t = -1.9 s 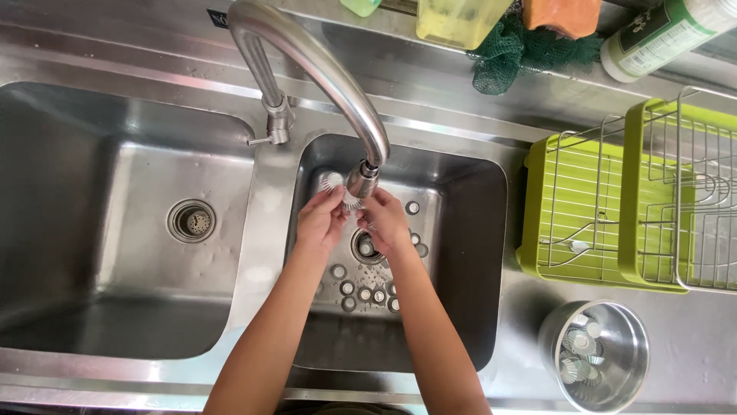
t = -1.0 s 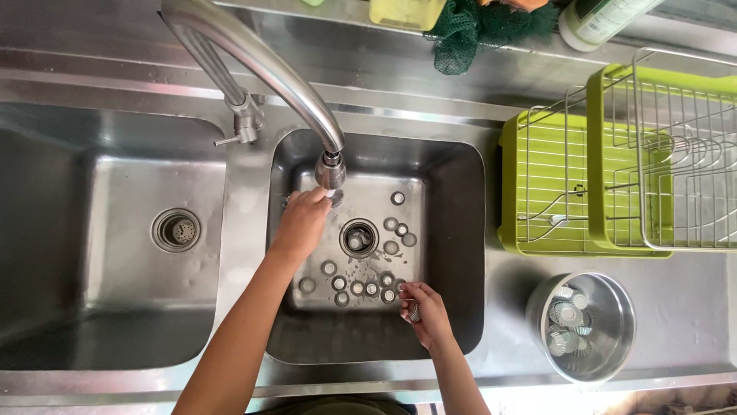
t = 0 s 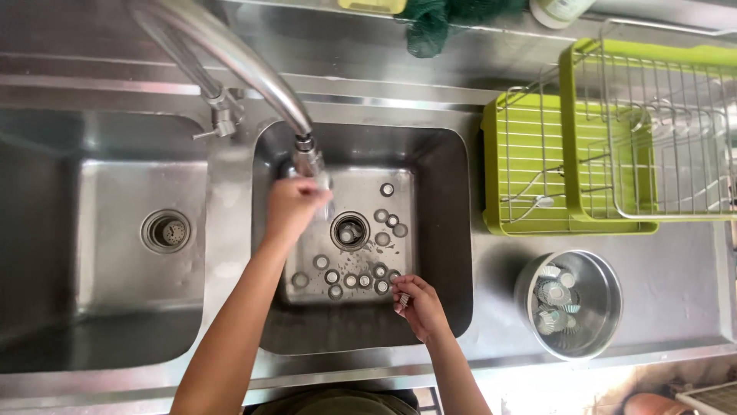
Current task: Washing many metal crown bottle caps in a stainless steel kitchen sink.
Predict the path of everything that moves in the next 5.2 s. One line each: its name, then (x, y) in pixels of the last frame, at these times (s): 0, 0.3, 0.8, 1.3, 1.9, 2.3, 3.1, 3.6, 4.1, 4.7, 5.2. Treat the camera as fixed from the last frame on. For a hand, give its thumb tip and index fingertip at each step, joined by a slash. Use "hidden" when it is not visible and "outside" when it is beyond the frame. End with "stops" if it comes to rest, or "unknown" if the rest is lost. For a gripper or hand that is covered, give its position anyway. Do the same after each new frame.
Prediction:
bunch of fluted metal caps: (321, 194) (368, 241) (589, 299) hidden hidden hidden hidden hidden hidden hidden hidden
fluted metal cap: (404, 300) (421, 307) (433, 299) (372, 239) (316, 278) (324, 261) (309, 189) (299, 195) (289, 192) (320, 204) (327, 194)
bunch of fluted metal caps: (375, 280) (375, 280) (375, 280) (375, 280) (388, 298) (368, 274) (348, 215) (348, 213) (350, 209) (355, 214) (378, 264)
left hand: (327, 192)/(324, 193) (362, 234)/(360, 230) (588, 312)/(577, 298) (380, 252)/(376, 245) (323, 283)/(318, 285) (323, 263)/(324, 258) (322, 191)/(322, 186) (313, 194)/(304, 190) (300, 189)/(292, 186) (316, 205)/(319, 196) (316, 191)/(318, 179)
right hand: (401, 284)/(396, 282) (418, 290)/(416, 289) (434, 290)/(430, 285) (376, 231)/(365, 241) (382, 309)/(380, 301) (359, 269)/(353, 271) (338, 183)/(327, 193) (343, 189)/(342, 197) (349, 186)/(344, 189) (348, 186)/(337, 188) (378, 248)/(370, 250)

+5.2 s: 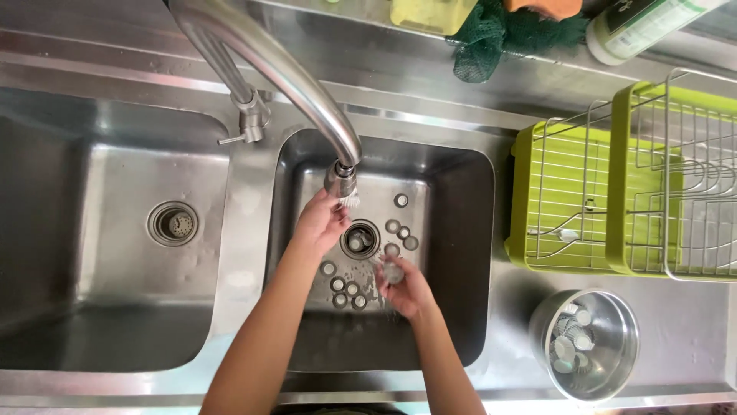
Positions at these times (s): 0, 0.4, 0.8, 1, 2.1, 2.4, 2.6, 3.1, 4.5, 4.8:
bunch of fluted metal caps: (391, 273) (410, 297) (409, 299) (409, 301) (457, 298) (430, 251) (373, 223) (334, 202) (344, 202) (352, 200)
left hand: (337, 195)/(339, 183) (339, 209)/(348, 197) (344, 203)/(338, 193) (351, 199)/(347, 204) (548, 325)/(547, 314) (408, 258)/(401, 250) (356, 218)/(347, 210) (341, 205)/(334, 203) (350, 214)/(345, 205) (335, 191)/(337, 195)
right hand: (393, 258)/(385, 259) (409, 282)/(401, 283) (406, 282)/(400, 284) (407, 284)/(400, 286) (449, 275)/(429, 278) (414, 229)/(391, 223) (377, 202)/(359, 207) (342, 199)/(339, 183) (352, 206)/(354, 199) (377, 185)/(362, 185)

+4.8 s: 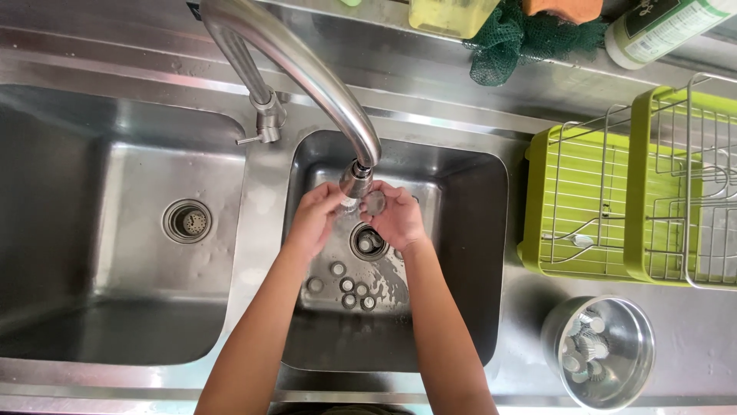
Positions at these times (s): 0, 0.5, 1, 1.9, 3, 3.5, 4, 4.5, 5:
bunch of fluted metal caps: (364, 204) (330, 193) (345, 195) (369, 200) hidden hidden hidden hidden hidden
bunch of fluted metal caps: (342, 277) (342, 277) (342, 277) (342, 277) hidden (348, 286) (364, 307) (350, 295) (348, 208)
bunch of fluted metal caps: (359, 299) (359, 299) (359, 299) (359, 299) (359, 299) (354, 302) (381, 312) (375, 298) (368, 220)
fluted metal cap: hidden hidden hidden hidden hidden hidden hidden (354, 320) (320, 282)
left hand: (343, 192)/(345, 196) (313, 179)/(318, 177) (357, 196)/(353, 181) (370, 220)/(366, 215) (367, 273)/(363, 273) (343, 305)/(350, 268) (368, 322)/(370, 312) (366, 281)/(363, 291) (346, 202)/(343, 199)
right hand: (385, 188)/(371, 188) (352, 195)/(344, 184) (359, 198)/(357, 181) (373, 203)/(382, 192) (412, 292)/(408, 281) (360, 315)/(358, 279) (372, 308)/(367, 306) (373, 298)/(363, 287) (359, 212)/(363, 193)

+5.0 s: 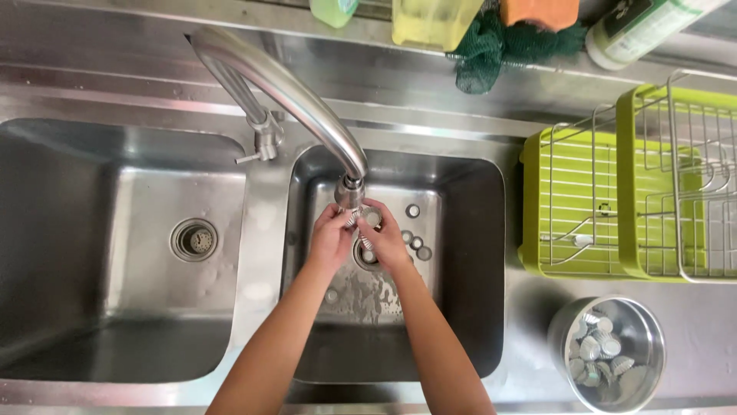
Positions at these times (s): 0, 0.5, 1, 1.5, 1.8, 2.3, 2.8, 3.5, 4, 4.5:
bunch of fluted metal caps: (349, 218) (337, 213) (339, 212) (339, 211) (335, 206) (342, 212) (339, 199) (601, 342) hidden hidden
bunch of fluted metal caps: (368, 228) (371, 224) (365, 232) (371, 228) (387, 234) (399, 280) (428, 320) (438, 309) (379, 230) (335, 209)
left hand: (347, 211)/(344, 209) (335, 204)/(336, 201) (349, 221)/(338, 219) (345, 217)/(342, 213) (328, 225)/(338, 214) (331, 198)/(336, 192) (349, 207)/(348, 207) (595, 350)/(595, 335) (370, 230)/(365, 227) (343, 216)/(337, 213)
right hand: (359, 220)/(362, 202) (379, 206)/(377, 212) (351, 208)/(350, 208) (354, 214)/(357, 210) (383, 224)/(388, 221) (398, 264)/(400, 264) (427, 304)/(429, 303) (439, 290)/(438, 304) (384, 209)/(375, 216) (345, 190)/(343, 189)

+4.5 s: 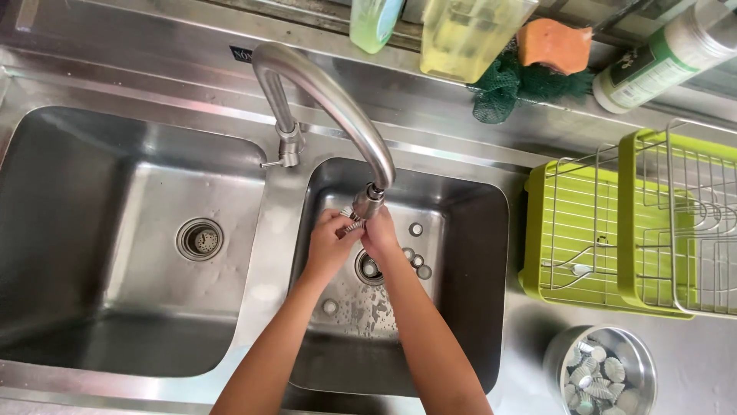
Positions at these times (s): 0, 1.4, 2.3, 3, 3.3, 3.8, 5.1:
bunch of fluted metal caps: (354, 221) (354, 222) (367, 223) (352, 210) (374, 263) (637, 393) hidden
left hand: (360, 229)/(354, 226) (355, 237)/(353, 231) (358, 211)/(351, 202) (356, 205)/(351, 196) (368, 267)/(364, 264) (637, 406)/(634, 395) (351, 243)/(349, 241)
right hand: (362, 204)/(360, 203) (361, 222)/(361, 205) (380, 201)/(366, 196) (355, 215)/(351, 193) (405, 264)/(398, 250) (664, 393)/(652, 394) (406, 292)/(396, 276)

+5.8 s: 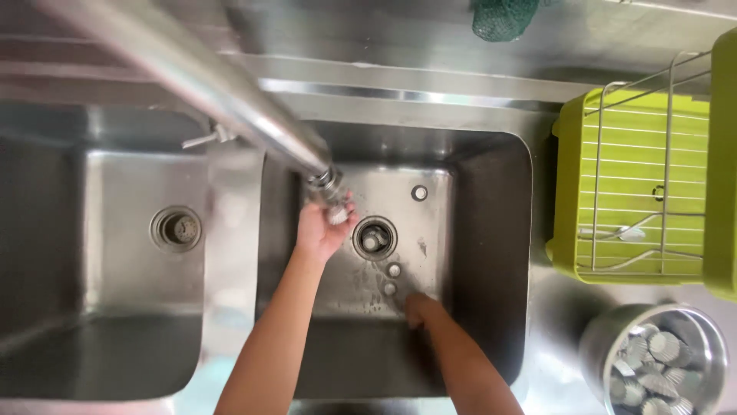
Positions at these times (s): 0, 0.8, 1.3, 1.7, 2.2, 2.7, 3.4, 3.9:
fluted metal cap: (336, 213) (292, 209) (285, 207) (291, 208) (301, 209) (390, 299) hidden hidden
bunch of fluted metal caps: (386, 237) (333, 219) (323, 220) (346, 219) (318, 210) hidden hidden hidden
fluted metal cap: (419, 193) (419, 193) (419, 193) (419, 193) (419, 193) (419, 193) (419, 193) (419, 219)
left hand: (326, 188)/(339, 184) (306, 206)/(299, 207) (301, 209)/(291, 211) (334, 189)/(329, 179) (320, 210)/(316, 188) (392, 306)/(394, 295) (407, 283)/(405, 278) (373, 256)/(384, 237)
right hand: (402, 320)/(407, 317) (332, 211)/(328, 205) (326, 203)/(320, 200) (343, 188)/(333, 194) (317, 216)/(304, 194) (488, 338)/(483, 326) (452, 245)/(454, 246) (404, 240)/(402, 215)

